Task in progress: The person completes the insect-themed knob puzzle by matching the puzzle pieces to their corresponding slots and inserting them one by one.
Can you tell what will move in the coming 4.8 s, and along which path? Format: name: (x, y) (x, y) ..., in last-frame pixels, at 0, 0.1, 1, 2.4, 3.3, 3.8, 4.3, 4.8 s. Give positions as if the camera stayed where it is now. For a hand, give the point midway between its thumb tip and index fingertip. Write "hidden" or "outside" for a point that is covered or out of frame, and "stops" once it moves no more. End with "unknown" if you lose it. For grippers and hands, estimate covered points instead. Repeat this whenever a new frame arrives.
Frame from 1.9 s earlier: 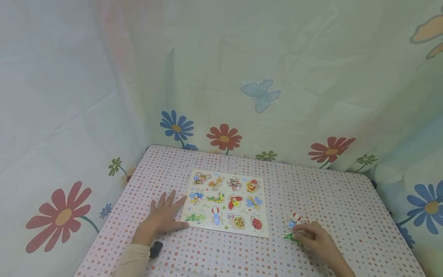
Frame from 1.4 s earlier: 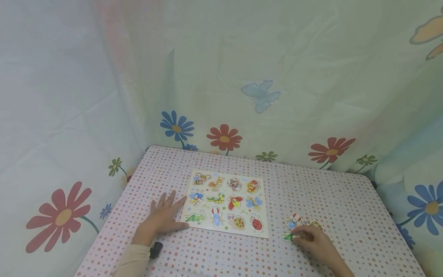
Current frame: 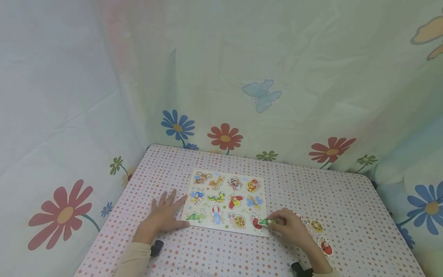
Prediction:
green grasshopper puzzle piece: (265, 222) (261, 220) (209, 211) (194, 216) stops
right hand: (278, 222) (272, 220) (222, 210) (204, 217) (216, 211) (244, 208) (280, 212) (304, 217)

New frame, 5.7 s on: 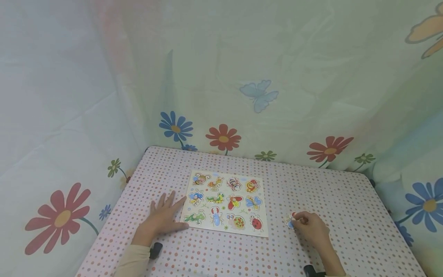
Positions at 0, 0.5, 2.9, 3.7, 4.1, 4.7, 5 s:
blue stag beetle puzzle piece: (292, 221) (282, 214) (215, 217) stops
right hand: (305, 220) (293, 213) (225, 217) (238, 210) (262, 205) (309, 208) (322, 212)

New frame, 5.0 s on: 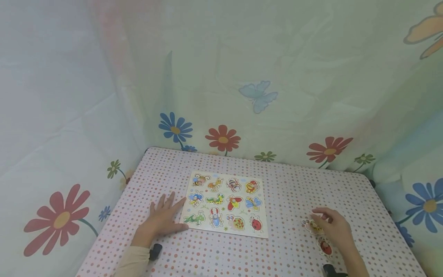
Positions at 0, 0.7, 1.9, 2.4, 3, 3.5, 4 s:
yellow snail puzzle piece: (314, 226) (312, 226) (296, 220) (273, 216) (248, 217) (235, 220) (234, 222)
right hand: (322, 213) (323, 223) (306, 218) (286, 214) (260, 216) (248, 219) (246, 221)

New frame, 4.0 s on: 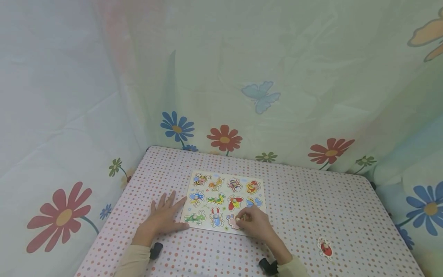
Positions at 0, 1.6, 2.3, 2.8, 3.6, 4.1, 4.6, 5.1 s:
red ladybug puzzle piece: (326, 248) (326, 248) (326, 248) (326, 248) (326, 248) (325, 248) (325, 247) (307, 235)
right hand: (247, 221) (245, 222) (245, 222) (281, 216) (335, 235) (333, 243) (332, 244) (316, 231)

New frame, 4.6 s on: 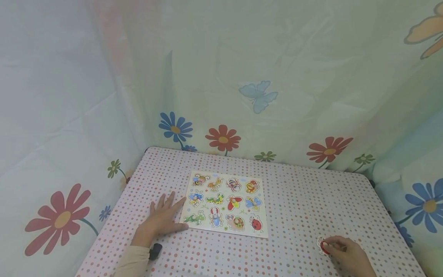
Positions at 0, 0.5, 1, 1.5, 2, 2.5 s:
red ladybug puzzle piece: (324, 246) (306, 234) (276, 221) (263, 219) (255, 223) hidden
right hand: (331, 242) (316, 229) (286, 218) (271, 216) (264, 220) unknown

